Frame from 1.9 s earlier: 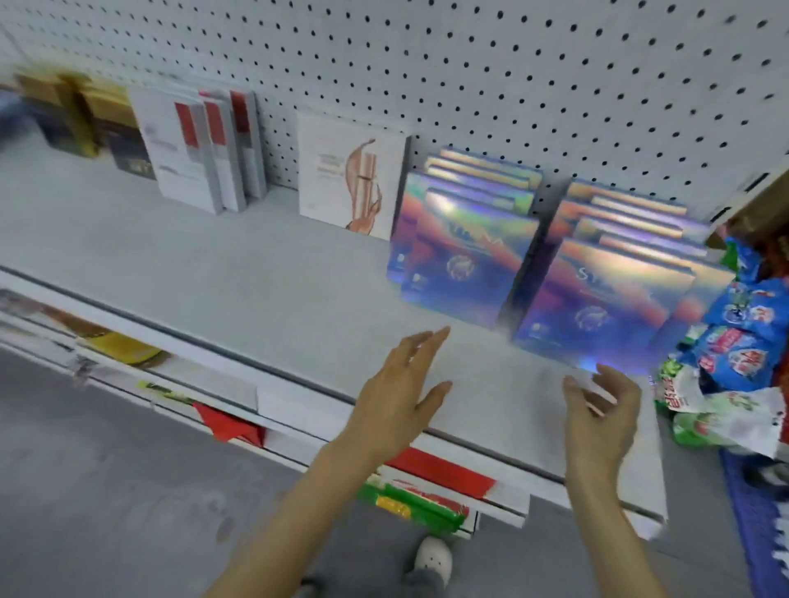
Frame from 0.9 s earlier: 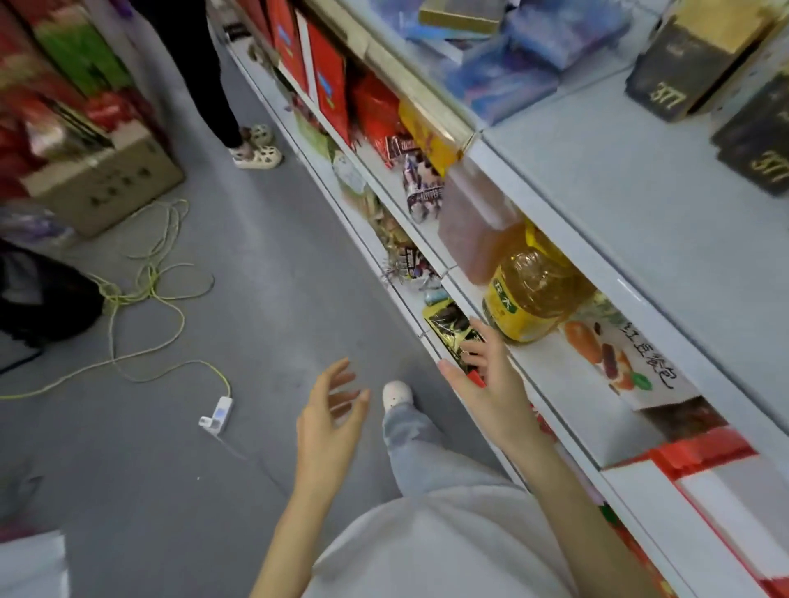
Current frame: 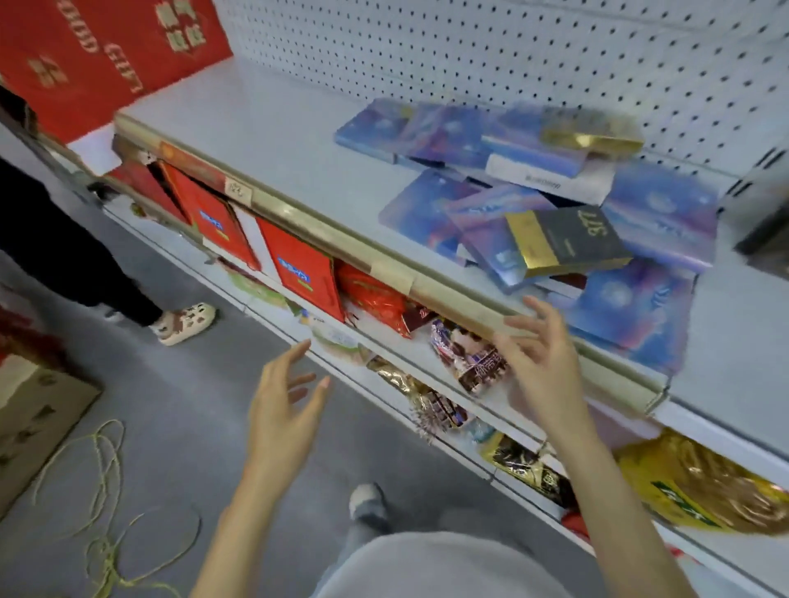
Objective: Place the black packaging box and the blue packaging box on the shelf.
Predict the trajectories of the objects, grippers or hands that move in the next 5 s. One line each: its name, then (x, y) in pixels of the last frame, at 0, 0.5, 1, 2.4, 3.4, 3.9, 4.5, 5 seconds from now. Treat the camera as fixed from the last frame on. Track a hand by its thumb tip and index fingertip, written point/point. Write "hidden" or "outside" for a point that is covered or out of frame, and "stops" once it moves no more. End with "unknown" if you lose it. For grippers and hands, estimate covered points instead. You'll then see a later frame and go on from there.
black and gold 377 box: (568, 240) (562, 239) (609, 274) outside outside outside outside outside
blue holographic SYRINX box: (493, 231) (493, 231) (509, 238) (665, 283) (744, 294) (716, 281) (723, 279) outside
left hand: (325, 378)/(313, 341) (429, 267)/(429, 230) (460, 215)/(450, 197) (644, 184)/(650, 200) (694, 204)/(699, 229) (674, 198)/(666, 219) (685, 196)/(682, 213) outside
right hand: (494, 330)/(518, 293) (602, 243)/(637, 239) (638, 280)/(634, 272) outside outside outside outside outside

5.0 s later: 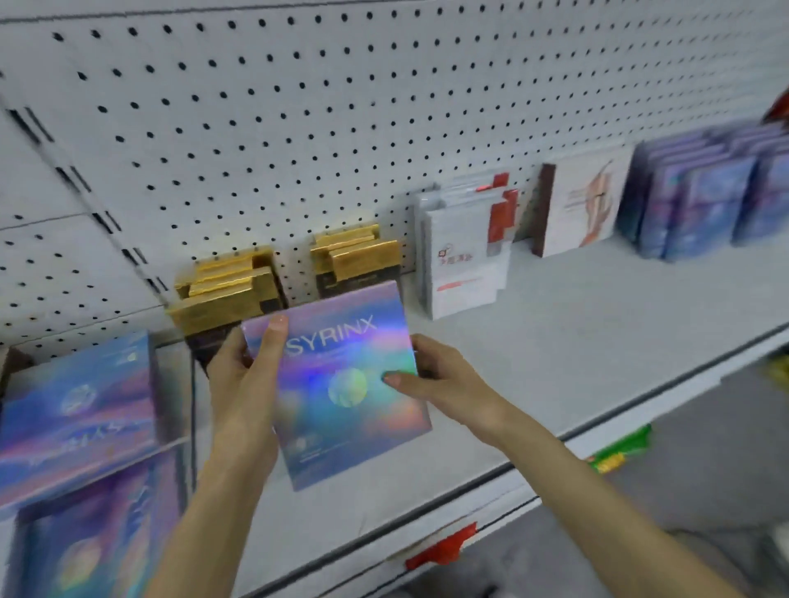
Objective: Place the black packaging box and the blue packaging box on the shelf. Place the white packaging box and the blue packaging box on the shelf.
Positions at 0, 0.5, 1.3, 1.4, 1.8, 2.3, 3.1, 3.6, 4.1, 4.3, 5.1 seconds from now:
blue holographic SYRINX box: (343, 383) (704, 296) (733, 215) (716, 220) stops
left hand: (275, 315)/(286, 325) (657, 328)/(641, 313) (698, 250)/(696, 235) (686, 248)/(677, 239) (683, 240)/(668, 233) (691, 254)/(652, 241) outside outside outside outside outside
right hand: (388, 376)/(384, 354) (727, 307)/(720, 292) (731, 235)/(751, 213) (717, 235)/(733, 216) (710, 243)/(732, 219) (727, 241)/(741, 222) outside/(763, 589) outside outside outside outside

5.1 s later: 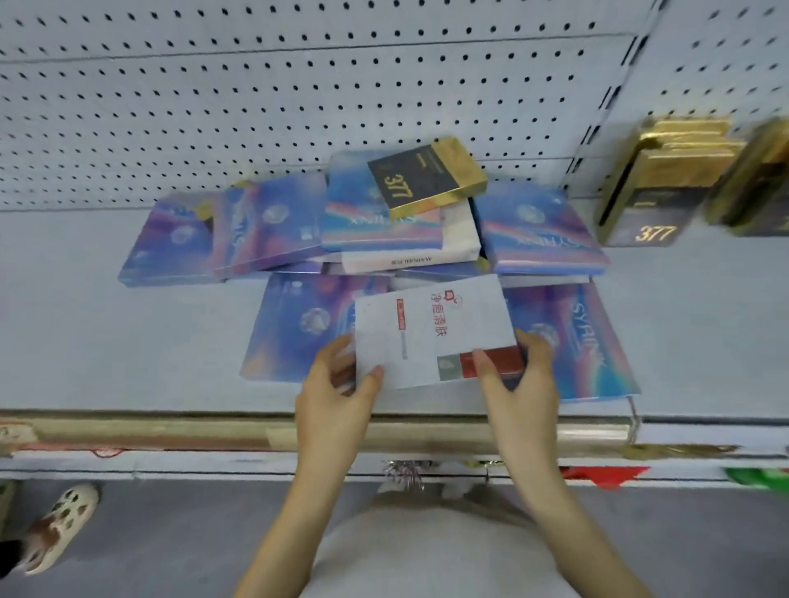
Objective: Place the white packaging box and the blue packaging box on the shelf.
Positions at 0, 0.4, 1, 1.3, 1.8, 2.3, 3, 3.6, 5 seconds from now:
white box with red label: (435, 332) (427, 375) (376, 333) (371, 338) (611, 340) outside outside outside outside
blue holographic SYRINX box: (539, 228) (539, 228) (535, 229) (546, 232) outside outside outside outside outside
left hand: (378, 367)/(359, 337) (352, 353)/(337, 326) (340, 352)/(347, 342) (333, 356)/(337, 342) (585, 361)/(584, 352) outside outside outside outside
right hand: (478, 350)/(502, 328) (499, 350)/(501, 326) (531, 254)/(517, 264) (545, 249)/(541, 253) outside outside outside outside outside

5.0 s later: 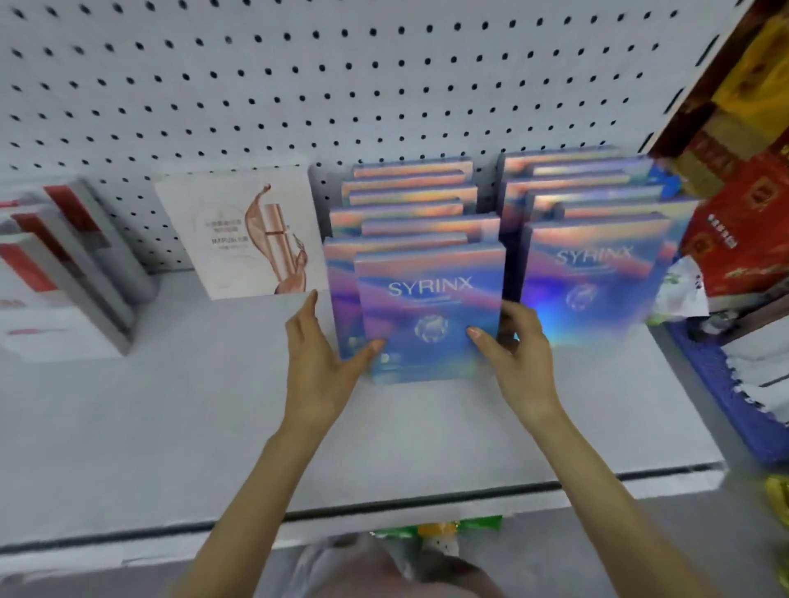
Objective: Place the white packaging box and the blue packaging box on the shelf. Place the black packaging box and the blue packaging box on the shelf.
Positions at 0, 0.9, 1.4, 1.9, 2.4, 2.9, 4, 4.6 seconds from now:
left hand: (381, 343)/(314, 293) (238, 498)/(209, 462) outside outside outside outside outside outside
right hand: (469, 332)/(486, 311) (386, 478)/(400, 430) outside outside outside outside outside outside

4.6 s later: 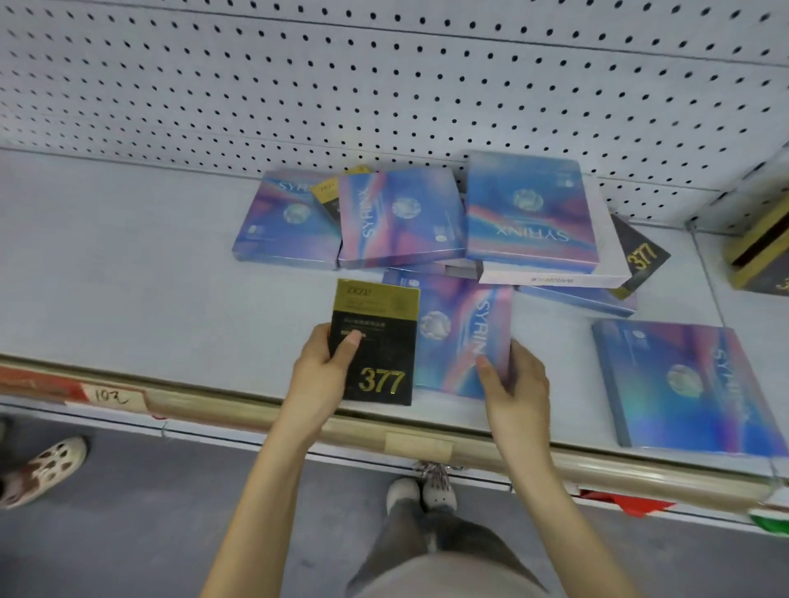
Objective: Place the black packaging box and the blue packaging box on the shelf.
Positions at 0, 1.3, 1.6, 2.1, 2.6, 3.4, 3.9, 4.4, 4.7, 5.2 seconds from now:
black and gold 377 box: (374, 342) outside outside outside outside stops
blue holographic SYRINX box: (450, 333) outside outside outside outside outside outside outside outside outside
left hand: (351, 330)/(352, 329) outside outside outside outside outside outside outside outside outside
right hand: (480, 347)/(490, 345) outside outside outside outside outside outside outside outside outside

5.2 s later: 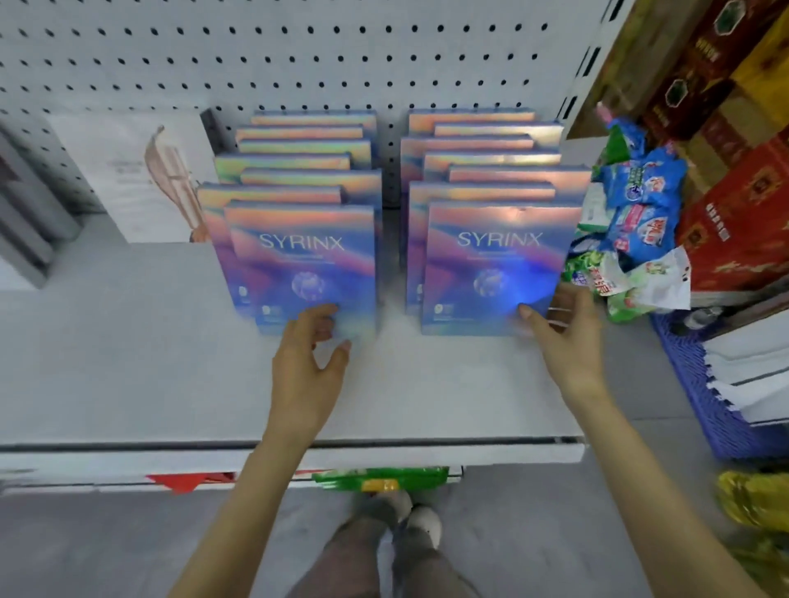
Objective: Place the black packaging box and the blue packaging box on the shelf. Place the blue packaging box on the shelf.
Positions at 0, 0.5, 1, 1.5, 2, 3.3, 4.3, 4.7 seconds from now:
blue holographic SYRINX box: (496, 269) (471, 287) hidden hidden hidden hidden hidden hidden
left hand: (344, 343)/(337, 312) (231, 462)/(226, 433) outside outside outside outside outside outside
right hand: (524, 310)/(547, 288) (349, 470)/(372, 416) outside outside outside outside outside outside

